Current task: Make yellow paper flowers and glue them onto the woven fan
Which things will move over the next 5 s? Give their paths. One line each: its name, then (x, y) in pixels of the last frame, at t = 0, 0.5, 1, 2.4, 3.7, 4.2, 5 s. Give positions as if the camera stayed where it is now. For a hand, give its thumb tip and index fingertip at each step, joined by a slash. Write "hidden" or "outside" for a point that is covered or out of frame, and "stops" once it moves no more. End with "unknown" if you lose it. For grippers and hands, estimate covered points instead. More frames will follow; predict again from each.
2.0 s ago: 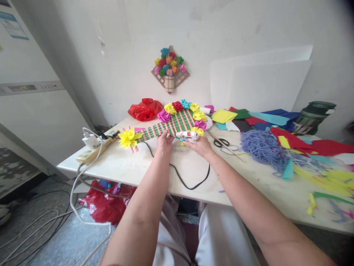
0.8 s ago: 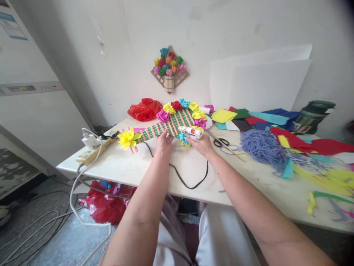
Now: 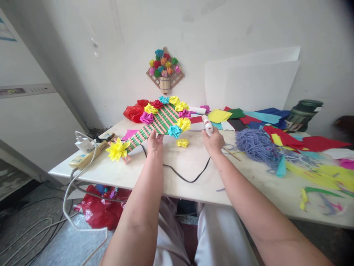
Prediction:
woven fan with paper flowers: (159, 123) (160, 121) (160, 121) (161, 122) (167, 125) stops
white hot glue gun: (207, 125) (197, 138) hidden hidden hidden hidden hidden
yellow paper flower: (183, 143) (183, 143) (183, 143) (186, 143) (171, 136) stops
left hand: (155, 130)/(150, 125) (156, 130)/(151, 125) (156, 130)/(151, 124) (157, 130)/(153, 125) (166, 131)/(164, 129) stops
right hand: (204, 131)/(208, 129) (200, 143)/(202, 138) (190, 136)/(191, 137) (187, 141)/(184, 138) (173, 133)/(169, 131) (174, 133)/(171, 132) (173, 133)/(170, 134)

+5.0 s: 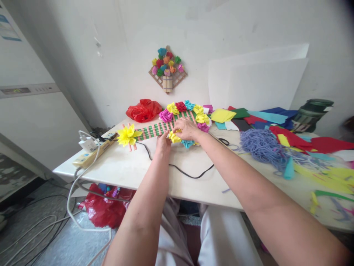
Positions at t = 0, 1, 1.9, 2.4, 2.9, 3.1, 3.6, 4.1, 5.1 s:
right hand: (177, 133)/(173, 133) (178, 135)/(174, 130) (179, 133)/(174, 129) (179, 135)/(175, 131) (199, 120)/(201, 116) (208, 123)/(218, 121) (207, 127)/(206, 126) (208, 129)/(205, 123) (210, 129)/(209, 124)

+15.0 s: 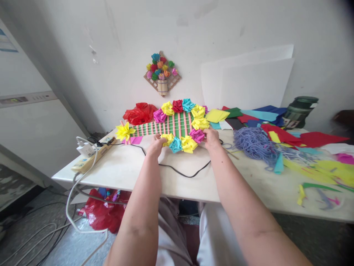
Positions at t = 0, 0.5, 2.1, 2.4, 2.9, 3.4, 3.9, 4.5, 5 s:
woven fan with paper flowers: (173, 125) (173, 124) (157, 127) (160, 127) (160, 127) (159, 127) (164, 128) (167, 128) (167, 128)
thin wooden stick: (227, 151) (227, 151) (227, 151) (227, 151) (227, 151) (220, 145) (196, 134) (188, 140) (187, 139)

